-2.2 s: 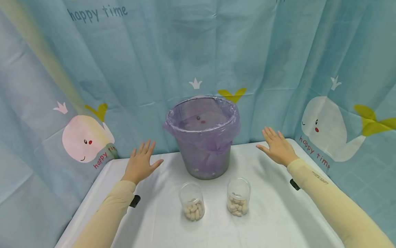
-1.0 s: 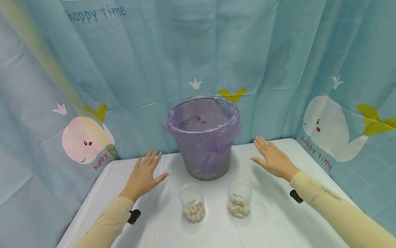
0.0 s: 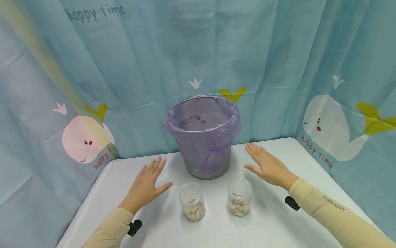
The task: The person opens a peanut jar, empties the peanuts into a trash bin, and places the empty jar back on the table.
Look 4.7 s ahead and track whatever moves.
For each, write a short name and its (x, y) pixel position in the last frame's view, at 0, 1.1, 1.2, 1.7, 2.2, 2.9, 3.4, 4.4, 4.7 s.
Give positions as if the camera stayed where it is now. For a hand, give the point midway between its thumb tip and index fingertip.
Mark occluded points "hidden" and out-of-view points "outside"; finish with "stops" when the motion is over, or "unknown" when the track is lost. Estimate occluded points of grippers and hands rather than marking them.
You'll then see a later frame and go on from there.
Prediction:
left hand: (163, 173) (172, 183) (172, 184) (174, 191) (175, 193) (176, 195) (176, 199) (182, 203) (183, 202)
right hand: (243, 158) (230, 167) (228, 168) (222, 174) (218, 178) (210, 183) (205, 185) (194, 189) (191, 191)

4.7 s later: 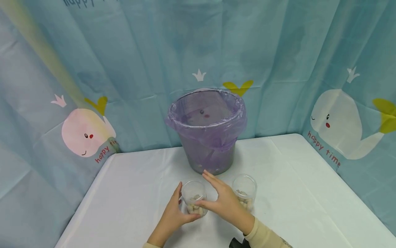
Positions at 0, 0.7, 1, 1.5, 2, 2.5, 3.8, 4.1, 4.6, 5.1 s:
clear plastic jar of peanuts: (195, 199) (194, 198) (195, 198) (195, 198) (195, 198) (194, 197) (197, 186) (197, 184) stops
clear round jar lid: (193, 191) (193, 190) (194, 189) (194, 190) (194, 191) (194, 189) (202, 177) (202, 177) (205, 174) (208, 175)
left hand: (186, 200) (191, 199) (192, 200) (193, 201) (194, 202) (193, 202) (195, 191) (192, 190) stops
right hand: (195, 189) (193, 190) (192, 190) (191, 191) (190, 191) (189, 189) (199, 179) (200, 178) (201, 175) (202, 174)

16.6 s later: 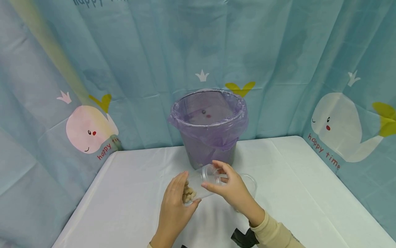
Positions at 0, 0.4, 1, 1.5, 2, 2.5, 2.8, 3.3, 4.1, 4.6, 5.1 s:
clear plastic jar of peanuts: (199, 185) (198, 185) (197, 185) (197, 185) (197, 185) (189, 184) (181, 182) (172, 178) (169, 178) stops
clear round jar lid: (212, 176) (211, 175) (209, 175) (210, 176) (210, 176) (209, 175) (208, 177) (204, 180) (203, 186) (204, 188) (204, 191)
left hand: (190, 189) (189, 188) (187, 188) (188, 188) (188, 188) (181, 188) (172, 185) (163, 182) (159, 182) stops
right hand: (204, 173) (203, 174) (202, 174) (203, 174) (203, 174) (202, 174) (200, 176) (195, 180) (193, 185) (195, 187) (196, 192)

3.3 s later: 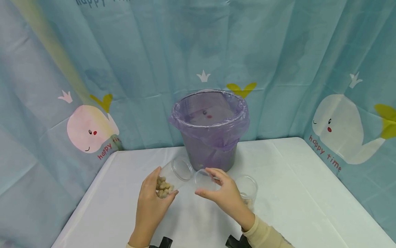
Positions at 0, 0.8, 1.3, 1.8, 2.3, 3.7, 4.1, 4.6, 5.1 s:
clear plastic jar of peanuts: (173, 178) (169, 178) (169, 178) (169, 179) (169, 179) (171, 180) (172, 179) (170, 177) (163, 166)
clear round jar lid: (205, 181) (204, 186) (204, 189) (204, 192) (205, 193) (206, 199) stops
left hand: (163, 182) (160, 182) (160, 182) (160, 182) (160, 182) (162, 183) (162, 183) (161, 181) (155, 170)
right hand: (196, 181) (194, 185) (196, 188) (197, 192) (197, 194) (198, 199) (198, 199) (198, 199) (194, 185)

